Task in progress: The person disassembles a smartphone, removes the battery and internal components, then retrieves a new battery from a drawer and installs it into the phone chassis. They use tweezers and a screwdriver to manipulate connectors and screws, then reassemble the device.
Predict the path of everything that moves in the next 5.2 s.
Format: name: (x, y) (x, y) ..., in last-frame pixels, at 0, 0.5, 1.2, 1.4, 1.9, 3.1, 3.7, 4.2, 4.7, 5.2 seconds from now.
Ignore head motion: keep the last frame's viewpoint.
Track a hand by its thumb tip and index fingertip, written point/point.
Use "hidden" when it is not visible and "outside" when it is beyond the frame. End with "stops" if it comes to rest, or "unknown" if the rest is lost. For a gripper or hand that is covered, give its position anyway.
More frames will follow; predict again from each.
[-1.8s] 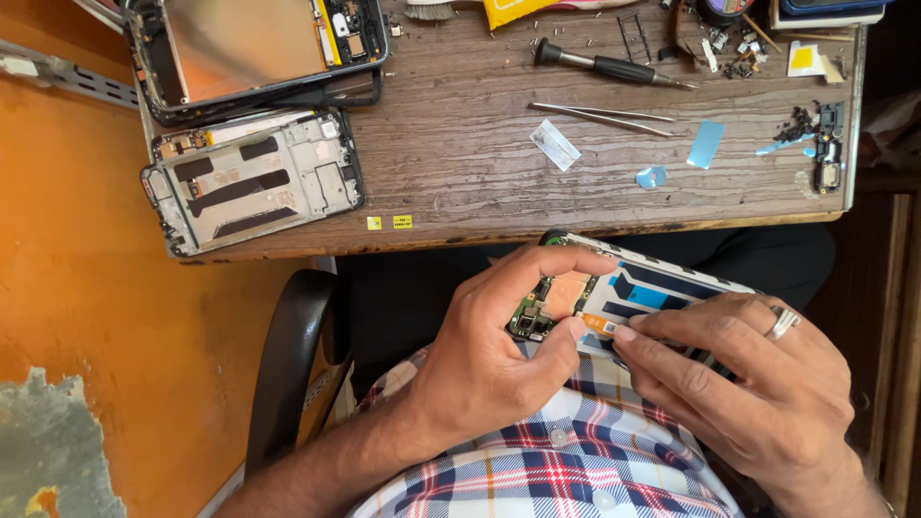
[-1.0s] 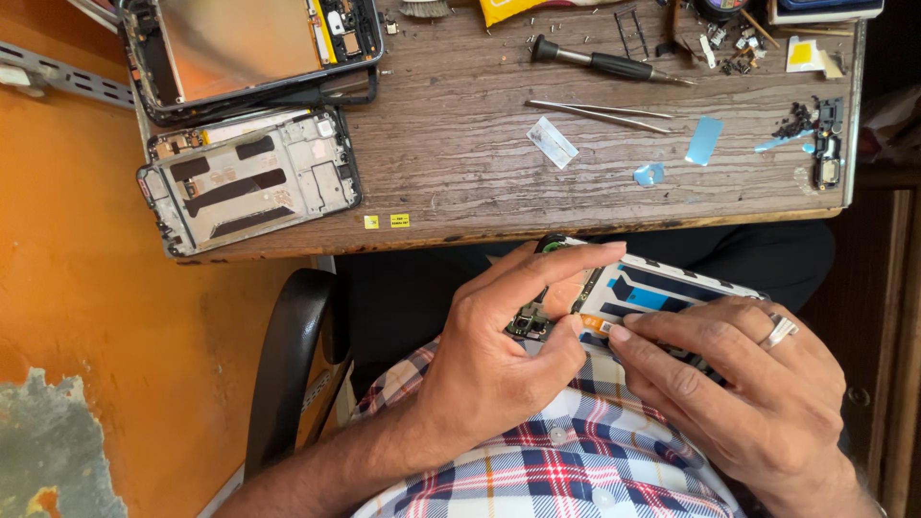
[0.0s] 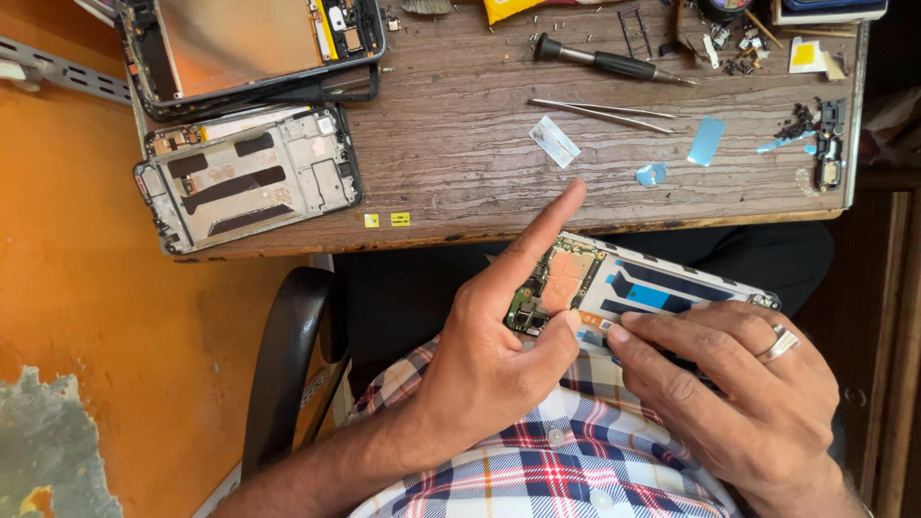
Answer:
open smartphone chassis with green circuit board: (636, 302) (637, 305) (646, 306) (647, 308) (646, 305) (621, 303) (634, 319) (644, 320) (653, 320) (641, 318)
left hand: (562, 319)/(570, 195) (566, 330)/(588, 212) (583, 335)/(595, 218) (579, 325)/(607, 212) (579, 317)/(606, 202) (555, 314)/(527, 157) (576, 331)/(587, 188) (595, 329)/(608, 202) (599, 334)/(619, 215) (599, 335)/(609, 213)
right hand: (611, 372)/(611, 329) (606, 383)/(610, 327) (620, 379)/(620, 328) (617, 380)/(618, 329) (618, 374)/(616, 327) (669, 351)/(685, 257) (633, 349)/(667, 251) (624, 346)/(660, 238) (618, 340)/(654, 235) (602, 342)/(648, 236)

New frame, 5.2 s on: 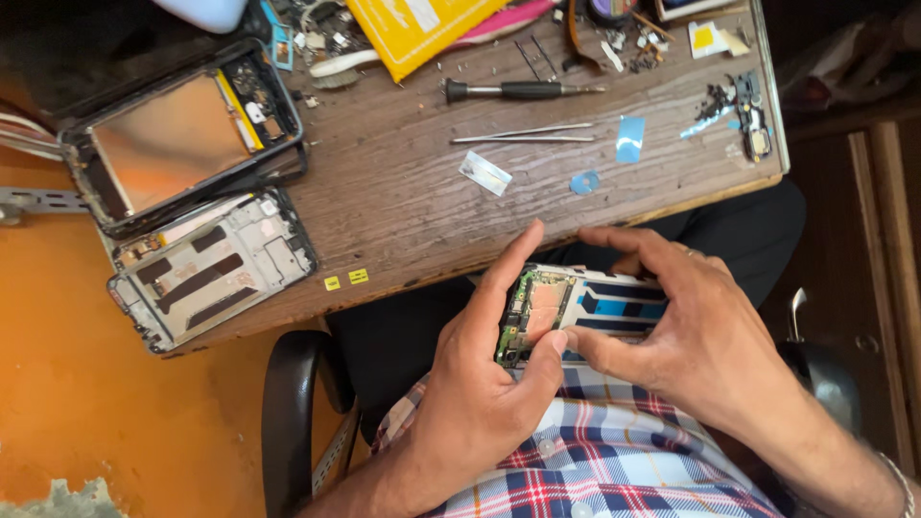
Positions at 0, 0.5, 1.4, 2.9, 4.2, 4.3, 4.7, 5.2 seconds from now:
open smartphone chassis with green circuit board: (593, 317) (544, 319) (487, 303) (485, 313) (510, 298) stops
wide orange flex cable: (573, 26) (573, 26) hidden (549, 287) (555, 283) (552, 283) (555, 282) (546, 284)
left hand: (552, 344)/(530, 228) (491, 324)/(459, 203) (434, 305)/(397, 199) (478, 308)/(465, 253) (502, 295)/(475, 249) (491, 282)/(475, 247) (484, 276)/(477, 260) (477, 273)/(475, 265)
right hand: (567, 346)/(591, 234) (627, 218)/(659, 132) (617, 87)/(629, 76) (622, 342)/(594, 309) (591, 316)/(600, 284) (591, 318)/(598, 286) (591, 312)/(603, 280) (567, 311)/(558, 277)

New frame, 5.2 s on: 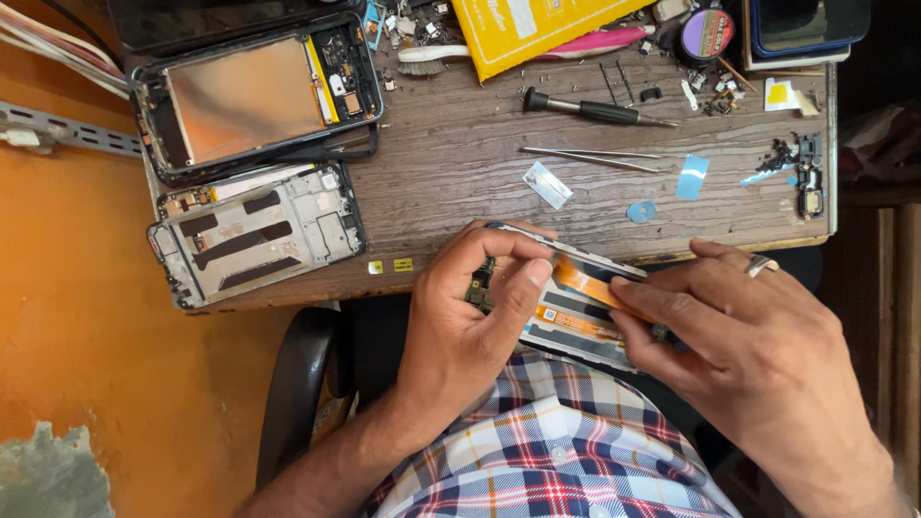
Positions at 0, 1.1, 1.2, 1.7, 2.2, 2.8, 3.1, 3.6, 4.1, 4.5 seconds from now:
open smartphone chassis with green circuit board: (567, 301) (578, 308) (579, 310) (577, 308) (574, 324) (592, 342) stops
wide orange flex cable: (604, 292) (604, 304) (608, 306) (614, 313) (620, 335) (643, 389) (637, 393) (632, 394) (627, 392) (603, 367)
left hand: (541, 269)/(537, 260) (547, 284)/(549, 256) (549, 286)/(554, 258) (547, 283)/(483, 167) (549, 290)/(496, 178) (591, 334)/(559, 193) (572, 349)/(559, 194) (570, 340)/(550, 189) (573, 343)/(554, 196) (560, 331)/(559, 222)
right hand: (619, 323)/(621, 288) (626, 352)/(633, 308) (628, 351)/(632, 310) (632, 347)/(640, 306) (621, 363)/(638, 325) (614, 334)/(595, 283) (606, 333)/(599, 279) (590, 336)/(594, 274) (597, 338)/(592, 278) (612, 402)/(621, 326)

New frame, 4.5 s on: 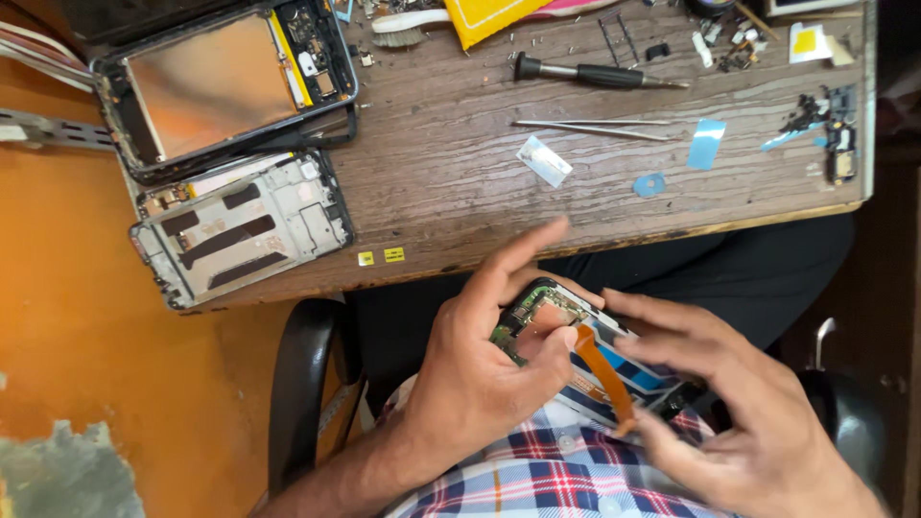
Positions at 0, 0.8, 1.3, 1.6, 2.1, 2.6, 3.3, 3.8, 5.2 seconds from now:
open smartphone chassis with green circuit board: (593, 353) (594, 359) (595, 361) (593, 363) (591, 360) (589, 351) (592, 323) (593, 323) (587, 331)
wide orange flex cable: (609, 380) (623, 382) (620, 382) (617, 385) (616, 383) (616, 375) (622, 321) (621, 321) (618, 331)
left hand: (562, 341)/(555, 223) (571, 345)/(583, 292) (572, 344)/(582, 293) (568, 345)/(580, 303) (576, 338)/(573, 270) (569, 332)/(565, 247) (549, 289)/(513, 212) (551, 293)/(503, 219) (549, 304)/(498, 233)
right hand: (623, 414)/(628, 333) (590, 383)/(617, 342) (586, 384)/(618, 347) (587, 381)/(614, 350) (589, 379)/(613, 343) (594, 377)/(617, 342) (681, 363)/(693, 338) (710, 335)/(734, 310) (699, 345)/(692, 301)

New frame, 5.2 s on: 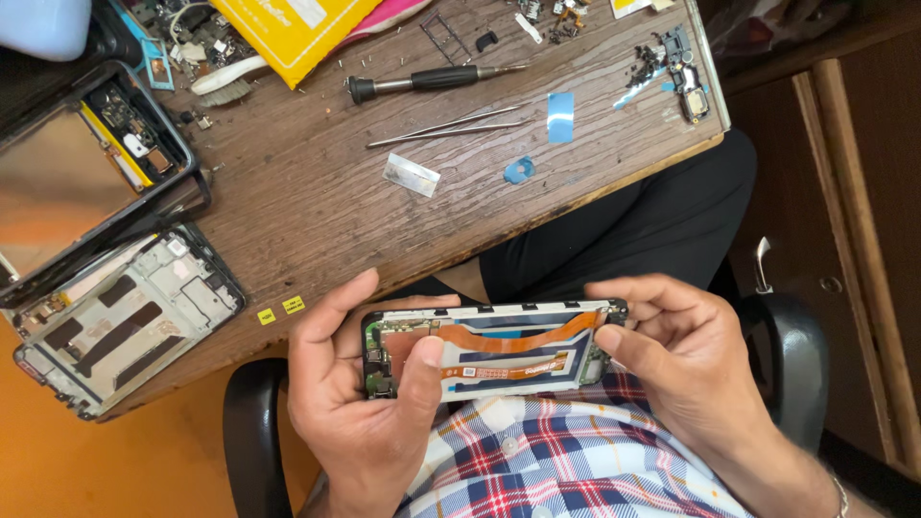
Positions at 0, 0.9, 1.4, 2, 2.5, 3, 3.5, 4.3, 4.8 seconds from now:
open smartphone chassis with green circuit board: (489, 350) (491, 332) (499, 322) (483, 360) (483, 359) (498, 363) (506, 357) (449, 331) (332, 313)
wide orange flex cable: (518, 342) (505, 309) (508, 303) (496, 339) (504, 355) (522, 367) (530, 363) (479, 329) (363, 321)
left hand: (431, 338)/(368, 280) (413, 280)/(391, 204) (413, 266)/(415, 209) (438, 300)/(423, 193) (459, 312)/(451, 211) (464, 325)/(447, 215) (471, 339)/(456, 222) (272, 336)/(443, 224) (218, 334)/(331, 231)
right hand: (607, 332)/(595, 289) (614, 321)/(661, 292) (592, 326)/(601, 313) (578, 457)/(533, 362) (540, 411)/(499, 344) (553, 356)/(544, 292) (530, 338)/(528, 335) (496, 309)/(484, 309) (539, 363)/(468, 325)

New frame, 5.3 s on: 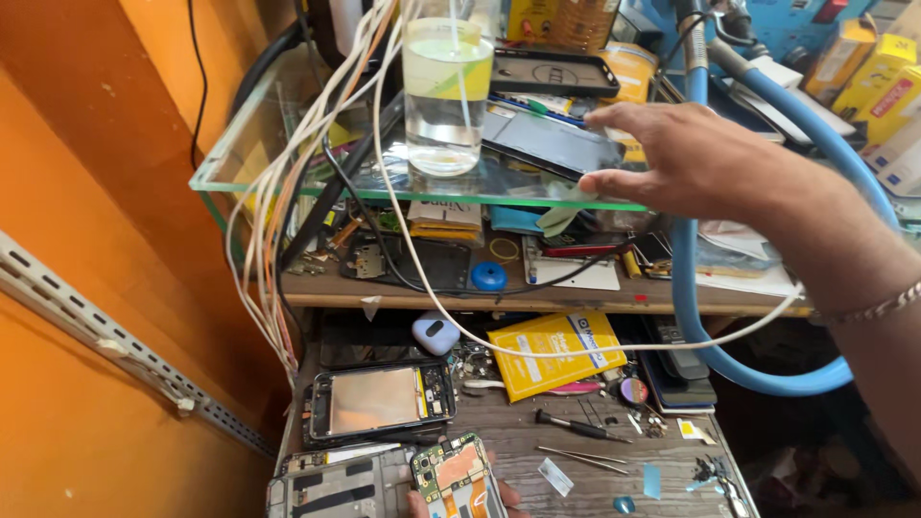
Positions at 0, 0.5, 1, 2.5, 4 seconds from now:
open smartphone chassis with green circuit board: (463, 496) (459, 497) (455, 499) (524, 498) outside
wide orange flex cable: (479, 504) (479, 504) hidden (535, 464) hidden
blue-grey phone back cover: (548, 142) (554, 90) (537, 64) hidden hidden
white phone battery with yellow edges: hidden (529, 128) (517, 127) (577, 517) outside
left hand: (409, 478)/(483, 445) (413, 474)/(485, 446) (414, 473)/(484, 445) (467, 462)/(516, 443) outside/(577, 473)
right hand: (588, 192)/(602, 123) (613, 99)/(616, 70) (536, 148)/(539, 111) (605, 516)/(613, 453) outside/(569, 491)

